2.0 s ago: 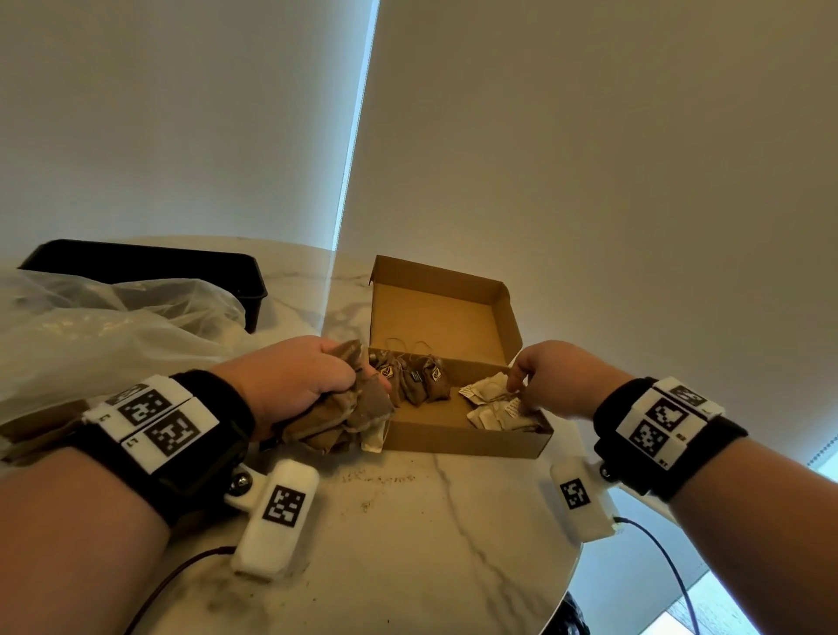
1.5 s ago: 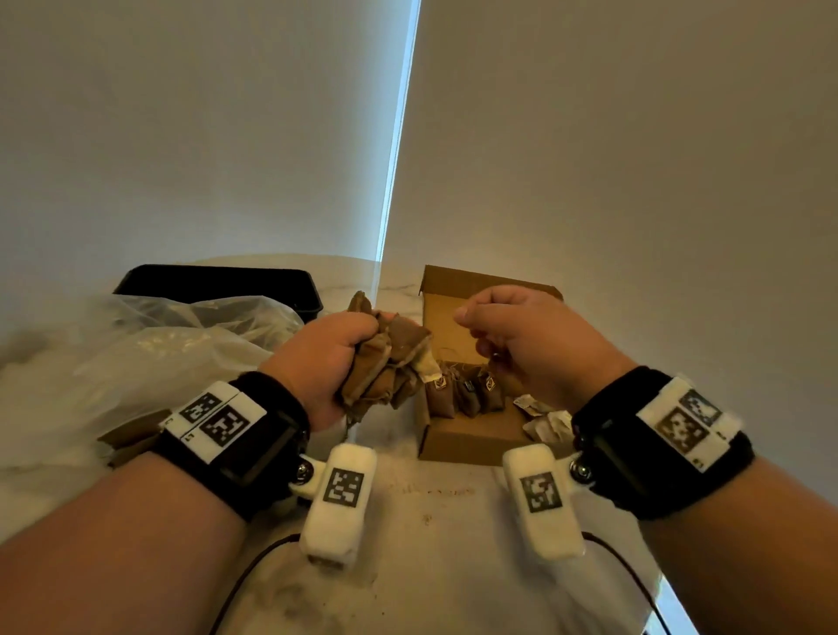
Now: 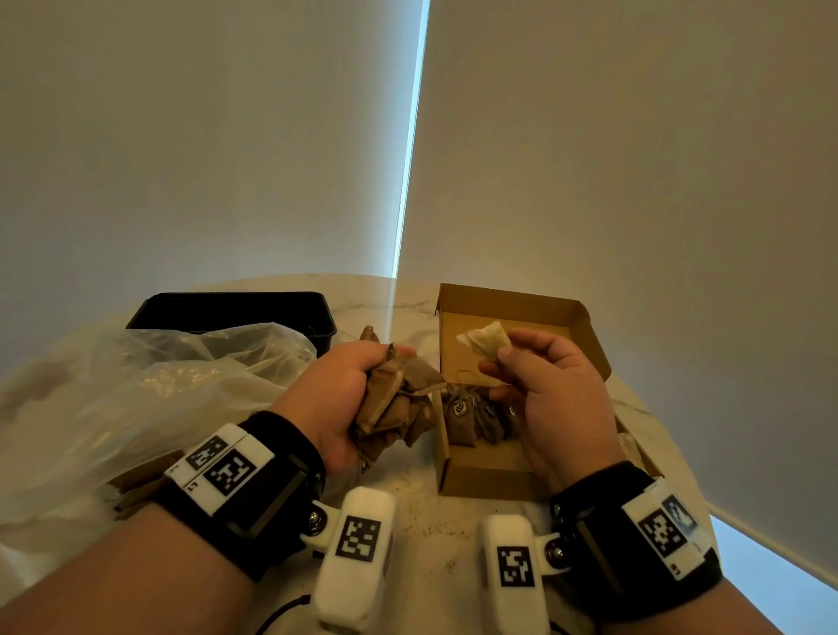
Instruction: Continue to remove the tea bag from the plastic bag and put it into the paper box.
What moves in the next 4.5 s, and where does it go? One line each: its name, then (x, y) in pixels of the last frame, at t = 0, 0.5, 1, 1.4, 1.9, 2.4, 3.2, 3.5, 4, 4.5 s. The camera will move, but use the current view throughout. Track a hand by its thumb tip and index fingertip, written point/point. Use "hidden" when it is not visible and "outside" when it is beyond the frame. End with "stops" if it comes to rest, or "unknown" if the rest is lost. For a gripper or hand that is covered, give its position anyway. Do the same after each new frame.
bunch of brown tea bags: (394, 398) (403, 404) (415, 403) (416, 419) (411, 432) (408, 405) (377, 396) stops
white tea bag: (486, 340) (475, 346) (466, 352) (573, 373) (573, 420) (572, 419) (572, 419) (572, 419) (572, 419) hidden
brown tea bag: hidden hidden hidden hidden hidden hidden hidden (413, 392) (463, 363) (506, 336)
left hand: (394, 353)/(423, 350) (403, 366)/(439, 355) (412, 372)/(454, 355) (415, 381)/(452, 380) (420, 398)/(460, 404) (410, 364)/(438, 368) (377, 353)/(405, 368) (377, 308)/(419, 364) (373, 317)/(404, 355) (395, 336)/(394, 359)
right hand: (506, 348)/(505, 331) (500, 353)/(515, 317) (481, 365)/(491, 329) (590, 370)/(593, 348) (595, 402)/(581, 399) (505, 357)/(513, 364) (391, 390)/(382, 357) (409, 380)/(398, 362) (472, 347)/(455, 344) (518, 324)/(498, 312)

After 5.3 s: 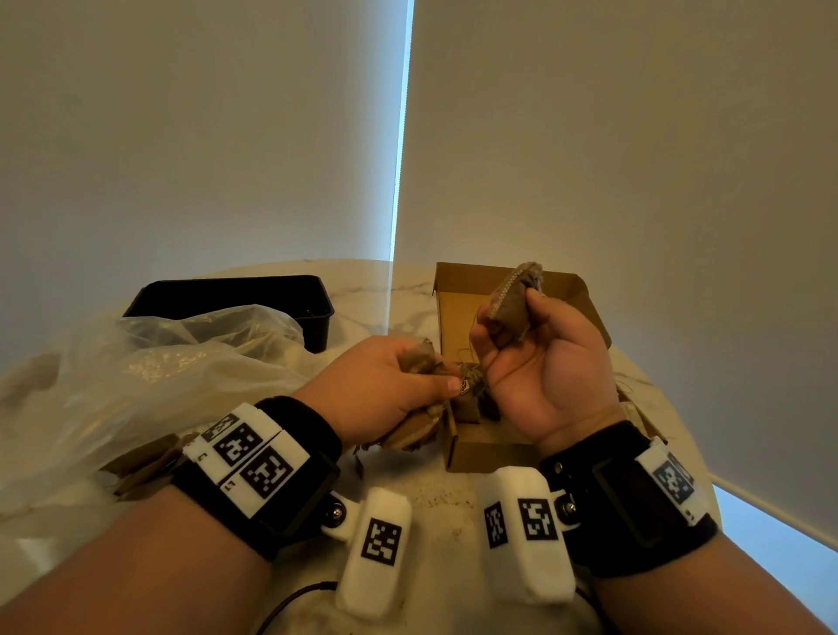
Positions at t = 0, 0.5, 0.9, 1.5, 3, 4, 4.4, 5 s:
bunch of brown tea bags: (416, 403) (413, 393) (405, 377) (399, 371) (402, 371) (412, 415) (412, 419) (391, 385)
brown tea bag: (513, 301) (497, 318) (451, 361) (511, 327) (451, 365) (498, 401) (485, 402) hidden
left hand: (459, 375)/(462, 373) (452, 361)/(454, 367) (437, 335)/(440, 346) (426, 330)/(431, 338) (430, 316)/(442, 324) (463, 398)/(444, 401) (463, 402)/(452, 395) (416, 329)/(416, 352)
right hand: (524, 288)/(501, 276) (508, 307)/(494, 301) (457, 339)/(453, 337) (518, 308)/(516, 305) (448, 350)/(447, 335) (499, 384)/(503, 379) (488, 390)/(489, 384) (444, 360)/(446, 336)

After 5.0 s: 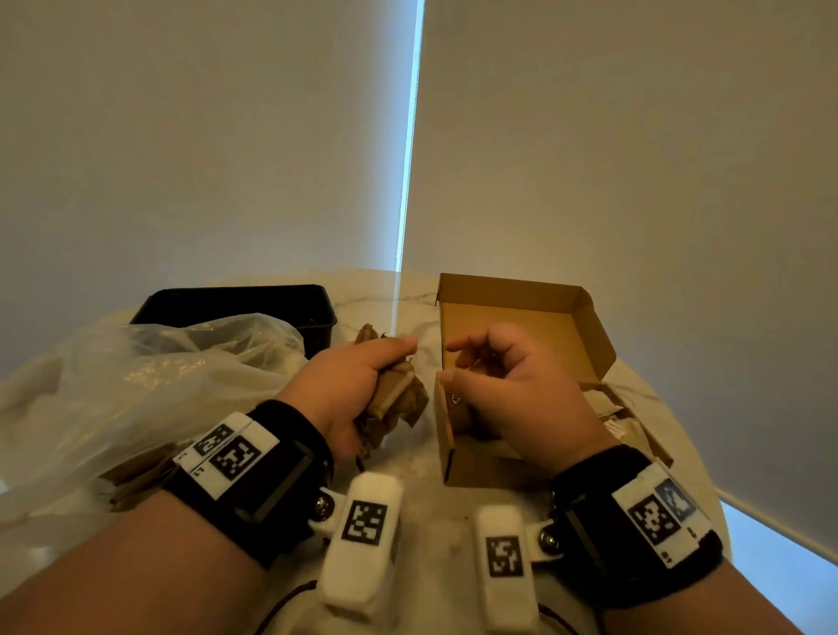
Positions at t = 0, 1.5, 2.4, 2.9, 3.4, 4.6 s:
bunch of brown tea bags: (392, 395) (386, 392) (415, 408) (410, 405) (415, 411) (408, 397)
brown tea bag: hidden (486, 342) (497, 336) (500, 334) (505, 333) (460, 378)
left hand: (417, 340)/(417, 363) (386, 329)/(384, 344) (455, 401)/(454, 400) (455, 394)/(446, 392) (453, 397)/(454, 400) (452, 365)/(451, 377)
right hand: (443, 371)/(446, 347) (489, 329)/(482, 316) (507, 323)/(497, 308) (506, 319)/(500, 305) (515, 318)/(506, 303) (459, 369)/(461, 356)

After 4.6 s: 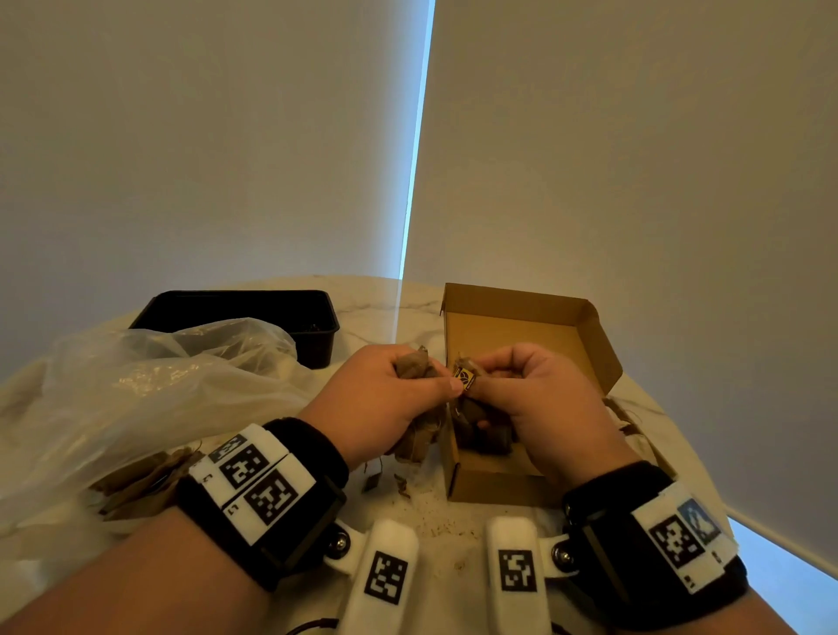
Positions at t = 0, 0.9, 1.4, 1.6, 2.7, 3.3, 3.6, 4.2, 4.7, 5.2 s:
bunch of brown tea bags: (415, 408) (406, 436) (407, 442) (405, 441) (388, 387) (353, 355) (354, 352) (378, 367) (406, 379) (401, 398)
brown tea bag: (467, 390) (530, 415) (512, 429) (512, 431) hidden hidden (512, 431) stops
brown tea bag: hidden hidden hidden hidden (396, 421) (426, 415) (455, 378) (493, 342) (455, 368) (496, 366)
left hand: (460, 377)/(459, 388) (459, 418)/(446, 404) (464, 422)/(454, 411) (461, 418)/(453, 408) (400, 318)/(416, 337) (339, 288)/(351, 301) (359, 289)/(357, 309) (409, 320)/(404, 340) (450, 349)/(450, 367) (450, 383)/(444, 394)
right hand: (466, 380)/(468, 368) (533, 396)/(530, 391) (514, 416)/(512, 414) (510, 417)/(511, 411) (409, 424)/(401, 377) (443, 396)/(430, 392) (482, 367)/(477, 354) (513, 344)/(520, 332) (451, 372)/(444, 348) (495, 337)/(478, 345)

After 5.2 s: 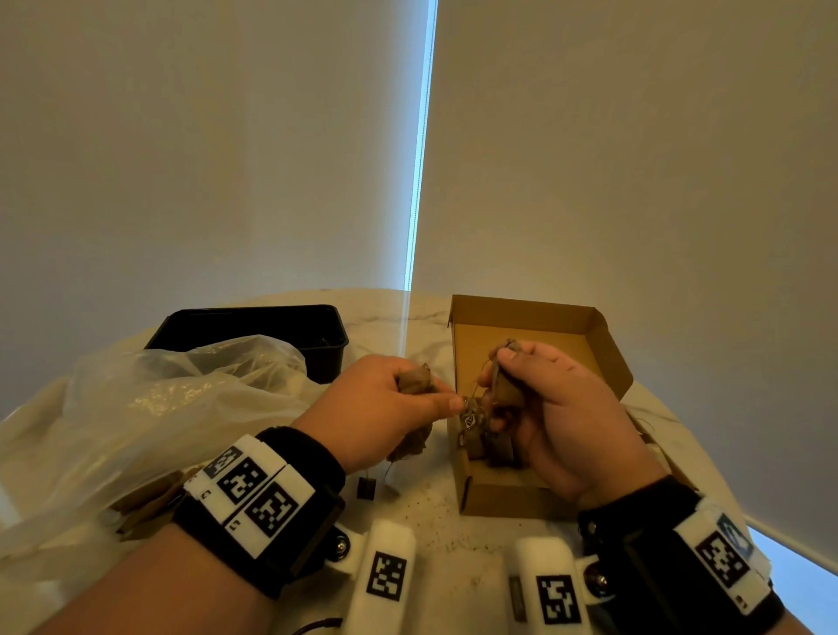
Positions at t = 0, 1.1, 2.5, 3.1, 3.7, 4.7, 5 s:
bunch of brown tea bags: (412, 412) (405, 403) (420, 411) (423, 445) (409, 438) (422, 425) (421, 432)
brown tea bag: (507, 378) (515, 399) (493, 392) (551, 439) (549, 434) hidden hidden
left hand: (461, 397)/(455, 408) (438, 382)/(428, 407) (459, 377)/(460, 391) (478, 436)/(461, 436) (458, 399)/(436, 425) (415, 317)/(481, 391) (422, 323)/(467, 396)
right hand: (505, 350)/(488, 359) (494, 375)/(483, 382) (493, 374)/(490, 354) (561, 429)/(538, 416) (560, 410)/(538, 391) (449, 384)/(445, 366) (438, 400)/(438, 391)

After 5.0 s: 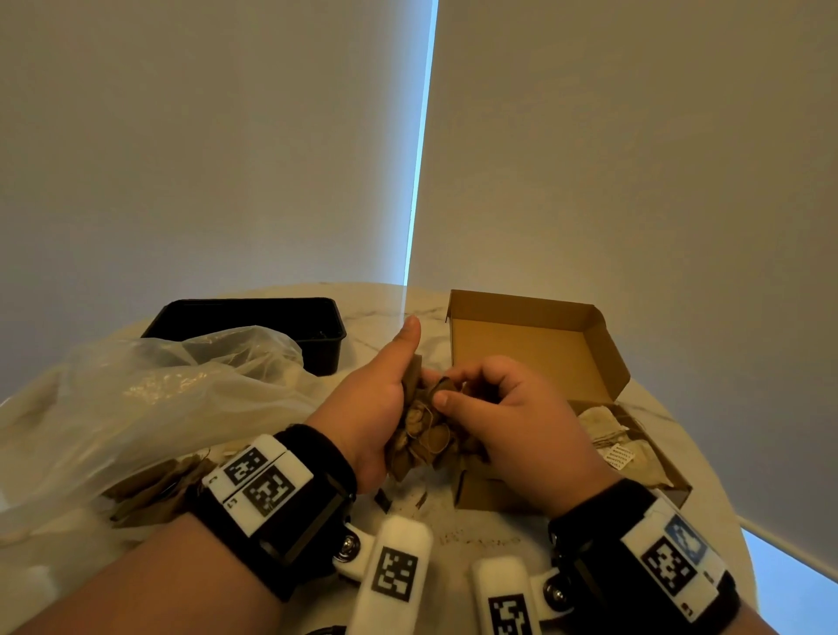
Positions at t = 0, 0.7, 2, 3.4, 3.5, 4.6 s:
bunch of brown tea bags: (418, 424) (386, 393) (423, 425) (402, 407) (400, 409) (426, 420)
brown tea bag: (448, 401) (480, 370) (524, 342) (492, 381) (491, 381) (494, 393)
left hand: (420, 315)/(464, 390) (379, 310)/(399, 342) (473, 407)/(475, 400) (430, 384)/(431, 389) (427, 383)/(423, 397) (469, 396)/(467, 409)
right hand: (435, 392)/(435, 383) (492, 367)/(481, 354) (525, 336)/(535, 328) (499, 352)/(485, 318) (499, 354)/(484, 318) (491, 367)/(488, 347)

